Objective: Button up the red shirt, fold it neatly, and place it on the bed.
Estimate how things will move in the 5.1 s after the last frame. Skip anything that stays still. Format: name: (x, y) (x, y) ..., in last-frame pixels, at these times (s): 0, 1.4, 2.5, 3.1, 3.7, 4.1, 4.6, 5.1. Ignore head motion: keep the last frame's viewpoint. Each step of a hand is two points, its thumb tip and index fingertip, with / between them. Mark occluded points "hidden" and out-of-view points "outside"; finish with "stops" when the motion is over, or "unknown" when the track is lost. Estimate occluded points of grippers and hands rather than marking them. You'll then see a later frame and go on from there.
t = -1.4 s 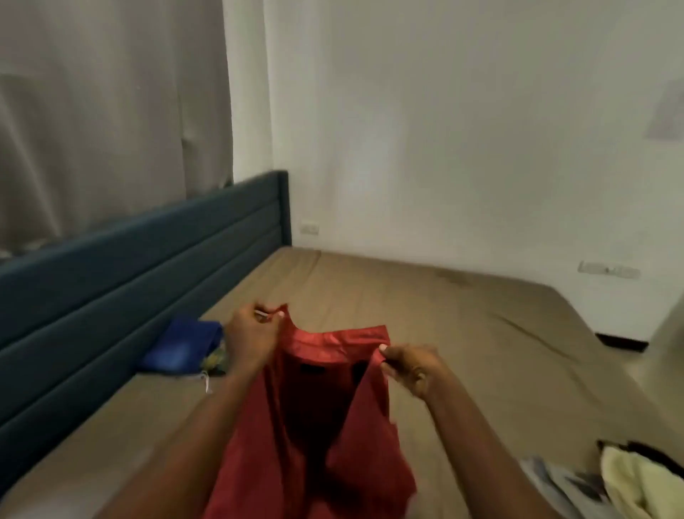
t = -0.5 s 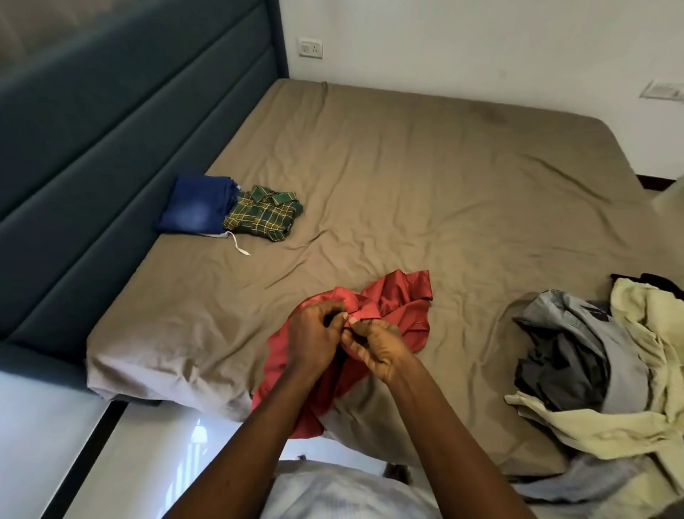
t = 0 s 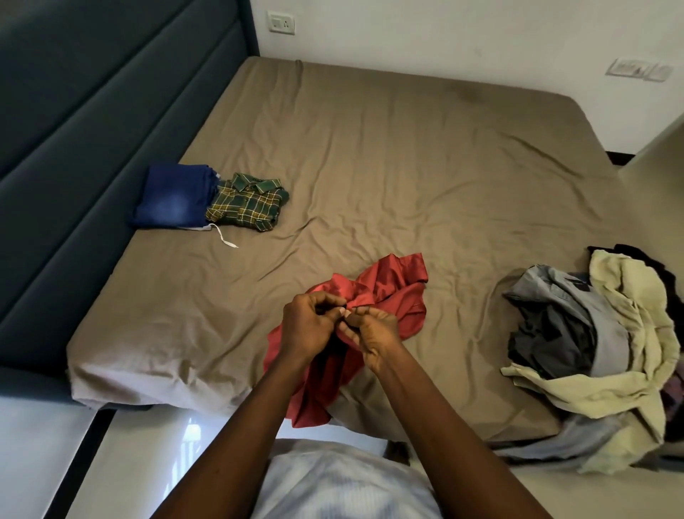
red button-up shirt: (337, 353) (352, 365) (380, 346) (359, 350) (336, 306) (324, 273) (341, 265) (346, 278)
left hand: (341, 312)/(345, 303) (364, 330)/(368, 315) (390, 287)/(381, 285) (373, 287)/(365, 282) (350, 213)/(339, 214) (298, 175)/(286, 186) (342, 200)/(339, 213) (337, 239)/(338, 236)
right hand: (343, 320)/(349, 314) (385, 325)/(378, 320) (399, 291)/(387, 285) (378, 280)/(374, 278) (366, 182)/(382, 187) (407, 188)/(414, 186) (374, 214)/(373, 216) (356, 248)/(362, 252)

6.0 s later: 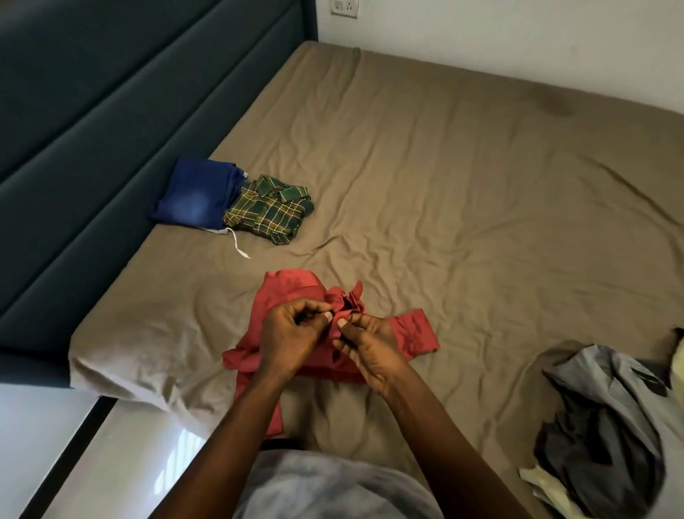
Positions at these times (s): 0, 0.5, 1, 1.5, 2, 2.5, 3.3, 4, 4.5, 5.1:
red button-up shirt: (321, 356) (332, 360) (350, 353) (347, 359) (347, 358) (357, 360) (328, 344) (356, 361) stops
left hand: (327, 317)/(331, 310) (336, 314)/(339, 309) (347, 311)/(360, 300) (344, 325)/(353, 297) (353, 303)/(349, 294) (366, 295)/(363, 283) (333, 240)/(333, 239) (362, 316)/(362, 302) (356, 319)/(352, 295) (375, 318)/(363, 299)
right hand: (336, 325)/(335, 324) (341, 320)/(346, 319) (352, 310)/(356, 302) (372, 310)/(361, 303) (358, 305)/(365, 294) (367, 292)/(372, 290) (376, 290)/(374, 293) (364, 312)/(366, 312) (360, 315)/(362, 311) (374, 313)/(370, 305)

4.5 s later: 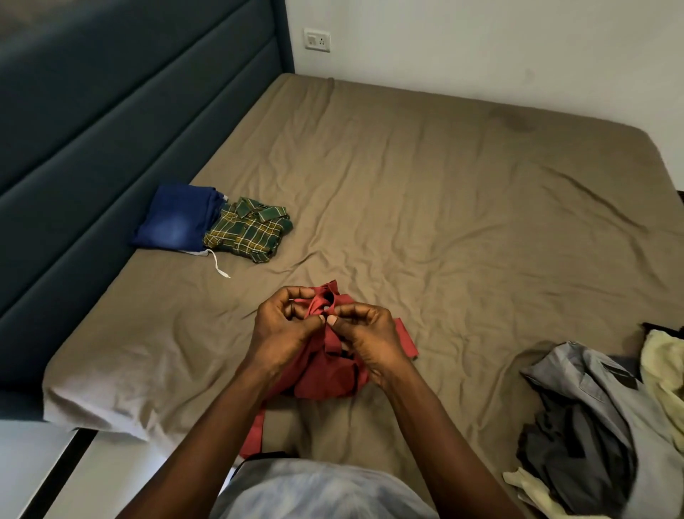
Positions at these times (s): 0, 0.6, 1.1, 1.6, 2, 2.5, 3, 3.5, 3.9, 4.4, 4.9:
red button-up shirt: (324, 366) (322, 365) (337, 370) (339, 367) (345, 361) (345, 355) (334, 359) (355, 353) (338, 360) (321, 236) (272, 325)
left hand: (320, 323)/(315, 300) (337, 320)/(326, 303) (350, 335)/(347, 300) (356, 310)/(351, 298) (358, 311)/(349, 302) (358, 303)/(352, 291) (371, 311)/(363, 283) (371, 310)/(373, 308) (333, 299)/(332, 293) (301, 30)/(301, 21) (343, 321)/(347, 312)
right hand: (325, 319)/(328, 316) (338, 317)/(334, 309) (353, 322)/(355, 316) (360, 313)/(359, 308) (369, 312)/(369, 304) (371, 301)/(370, 293) (381, 292)/(381, 294) (383, 278)/(375, 279) (397, 278)/(389, 277) (414, 136)/(420, 146) (355, 335)/(352, 330)

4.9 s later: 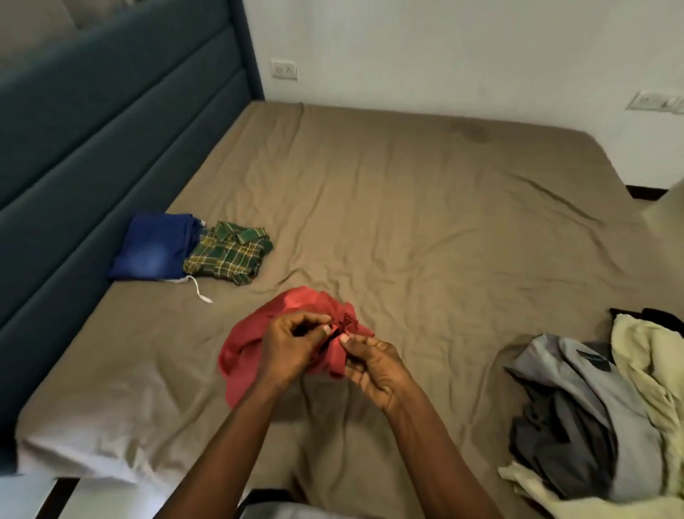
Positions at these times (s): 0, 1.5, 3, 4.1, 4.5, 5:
red button-up shirt: (256, 342) (323, 409) (341, 393) (358, 349) (346, 342) (325, 347)
left hand: (327, 331)/(330, 322) (346, 364)/(349, 352) (364, 360)/(362, 352) (364, 297)/(370, 290) (344, 259)/(352, 264) (318, 273)/(323, 283)
right hand: (340, 344)/(337, 340) (354, 363)/(352, 355) (375, 350)/(368, 343) (388, 260)/(377, 263) (384, 260)/(380, 256) (362, 324)/(363, 336)

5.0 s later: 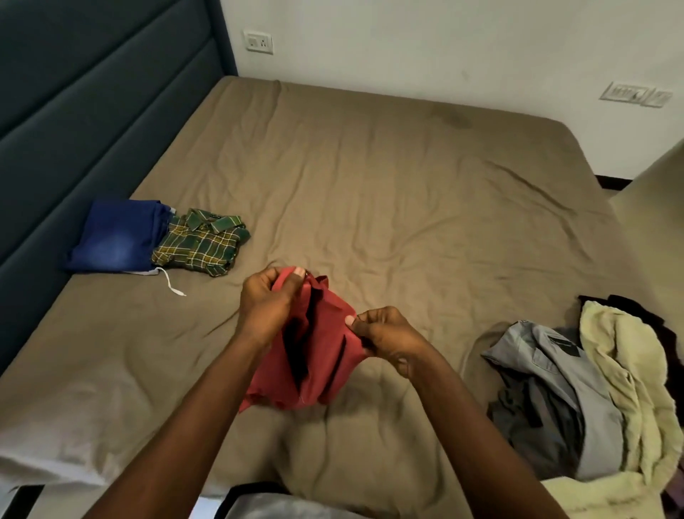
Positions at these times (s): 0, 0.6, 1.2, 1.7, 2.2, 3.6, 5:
red button-up shirt: (307, 348) (307, 381) (310, 383) (305, 379) (309, 377) (304, 337) (302, 374)
left hand: (298, 271)/(304, 281) (327, 322)/(316, 335) (321, 313)/(320, 332) (329, 317)/(329, 341) (325, 317)/(332, 316) (281, 270)/(286, 278) (319, 325)/(311, 333)
right hand: (345, 323)/(346, 334) (327, 335)/(330, 334) (326, 329)/(323, 323) (341, 326)/(328, 321) (329, 317)/(323, 310) (359, 296)/(365, 296) (327, 328)/(333, 318)

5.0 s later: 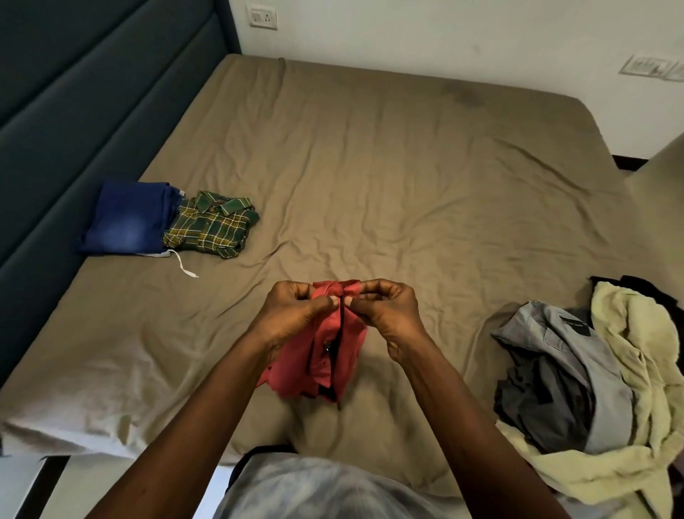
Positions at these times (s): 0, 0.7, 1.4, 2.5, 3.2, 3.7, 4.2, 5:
red button-up shirt: (321, 348) (324, 351) (320, 347) (324, 356) (330, 361) (326, 359) (336, 351) (333, 341)
left hand: (336, 301)/(330, 308) (333, 295)/(325, 309) (330, 282)/(322, 295) (329, 295)/(315, 302) (339, 301)/(334, 307) (338, 312)/(353, 307) (342, 293)/(347, 297) (345, 296)/(340, 281)
right hand: (345, 303)/(350, 294) (342, 305)/(340, 318) (347, 286)/(353, 290) (339, 305)/(340, 309) (340, 306)/(341, 304) (354, 296)/(345, 291) (352, 291)/(340, 287) (359, 262)/(357, 260)

